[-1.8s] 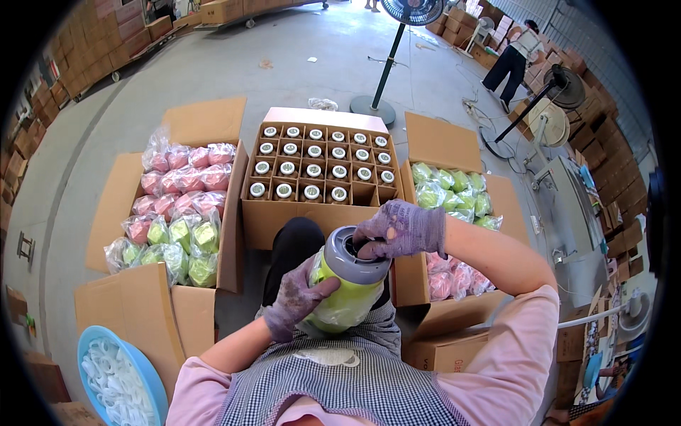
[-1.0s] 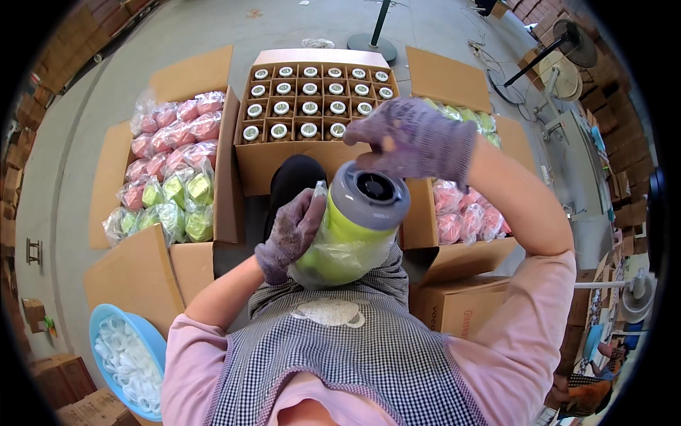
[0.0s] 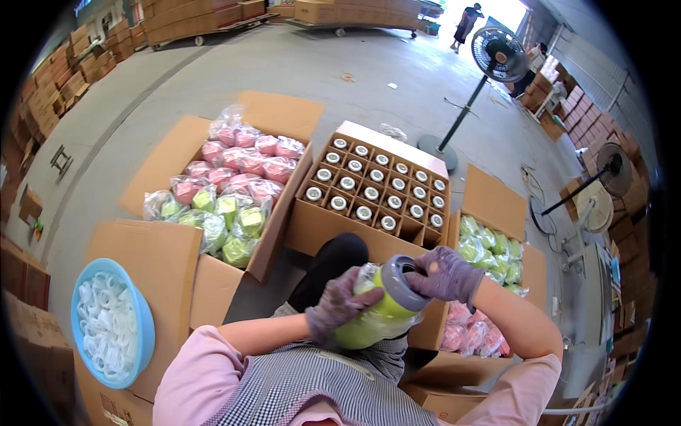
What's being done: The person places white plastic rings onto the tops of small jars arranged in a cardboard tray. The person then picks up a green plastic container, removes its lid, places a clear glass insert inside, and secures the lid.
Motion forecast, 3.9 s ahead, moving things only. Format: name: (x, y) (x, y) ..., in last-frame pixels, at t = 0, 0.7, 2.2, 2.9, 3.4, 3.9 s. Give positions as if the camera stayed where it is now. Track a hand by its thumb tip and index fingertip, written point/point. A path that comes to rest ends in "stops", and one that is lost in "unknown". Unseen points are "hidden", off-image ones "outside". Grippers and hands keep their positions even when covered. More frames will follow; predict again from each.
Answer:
green thermos with grey base in plastic bag: (381, 304) (367, 311) (524, 270) (498, 280) (511, 280) (511, 280)
left hand: (382, 291)/(378, 276) (378, 290)/(385, 276) (498, 267)/(506, 260) (480, 303)/(484, 304) (436, 298)/(444, 293) (418, 289)/(425, 285)
right hand: (411, 282)/(416, 276) (412, 299)/(416, 283) (505, 324)/(502, 322) (514, 284)/(512, 293) (501, 296)/(496, 301) (510, 293)/(506, 294)

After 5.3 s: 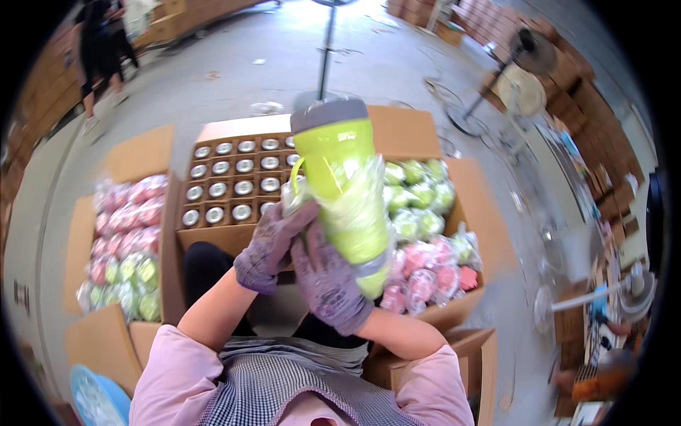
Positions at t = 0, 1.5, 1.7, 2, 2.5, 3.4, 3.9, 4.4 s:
green thermos shell in plastic bag: (343, 202) (265, 317) (267, 312) (262, 309) (267, 322) (252, 315) stops
grey round screw lid: (329, 114) (251, 261) (249, 258) (249, 258) (234, 252) (206, 229) (215, 203) (187, 203)
left hand: (319, 234)/(320, 200) (247, 270)/(246, 237) (225, 262)/(231, 241) (221, 258)/(227, 230) (270, 295)/(262, 253) (206, 248)/(204, 213) (212, 213)/(202, 189) (189, 211)/(175, 193)
right hand: (300, 272)/(297, 241) (251, 217)/(247, 202) (260, 215)/(241, 202) (280, 187)/(249, 177) (258, 189)/(240, 193) (243, 184)/(239, 179) (220, 220)/(219, 188) (265, 193)/(269, 186)

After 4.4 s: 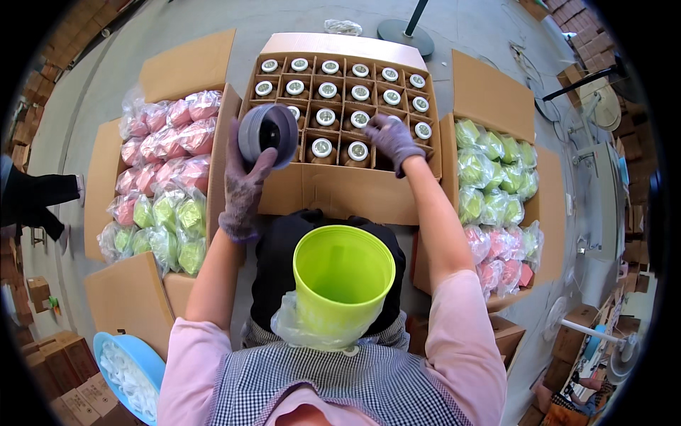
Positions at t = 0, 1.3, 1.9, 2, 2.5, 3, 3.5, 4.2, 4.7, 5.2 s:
green thermos shell in plastic bag: (338, 290) (338, 290) (338, 290) (338, 290) (338, 290) (336, 298) (331, 299) (327, 306) (321, 301) (323, 300)
grey round screw lid: (268, 135) hidden hidden hidden (281, 169) (302, 165) (358, 256) (364, 263) (357, 246) (359, 251)
silvery glass insert with white ring: (358, 153) (359, 150) (369, 166) (366, 164) (350, 264) (341, 281) hidden hidden hidden hidden
left hand: (272, 149)/(248, 118) (294, 85)/(358, 84) (305, 115)/(358, 124) (299, 114)/(349, 126) (267, 182)/(272, 147) (256, 159)/(295, 140) (349, 277)/(369, 231) (374, 297)/(382, 275) (385, 266)/(360, 241) (377, 277)/(377, 254)
right hand: (362, 131)/(365, 122) (450, 133)/(458, 78) (404, 170)/(438, 96) (404, 172)/(432, 91) (358, 252)/(353, 222) (348, 296)/(328, 266) (430, 182)/(393, 183) (365, 235)/(343, 213) (369, 278)/(334, 211) (357, 214)/(320, 207)

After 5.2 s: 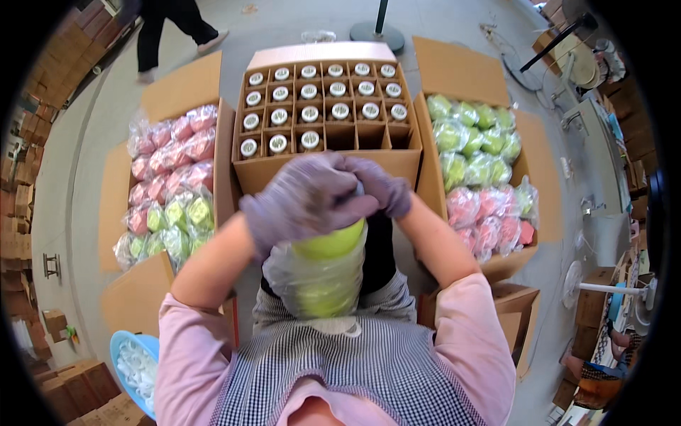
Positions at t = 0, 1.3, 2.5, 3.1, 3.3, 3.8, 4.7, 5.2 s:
green thermos shell in plastic bag: (322, 266) (322, 255) (331, 260) (314, 314) (363, 291) (322, 308) (314, 298) (319, 299)
grey round screw lid: (338, 197) (328, 188) (337, 194) (329, 277) (402, 235) (358, 269) (349, 240) (334, 247)
left hand: (354, 211)/(352, 194) (334, 209)/(346, 171) (312, 199)/(314, 153) (305, 230)/(325, 216) (343, 254)/(334, 220) (339, 296)/(333, 235) (321, 293)/(320, 232) (327, 288)/(311, 237)
right hand: (332, 168)/(303, 171) (324, 186)/(310, 146) (329, 140)/(307, 158) (335, 287)/(284, 229) (382, 278)/(361, 206) (358, 272)/(316, 222) (338, 258)/(305, 218) (331, 274)/(295, 223)

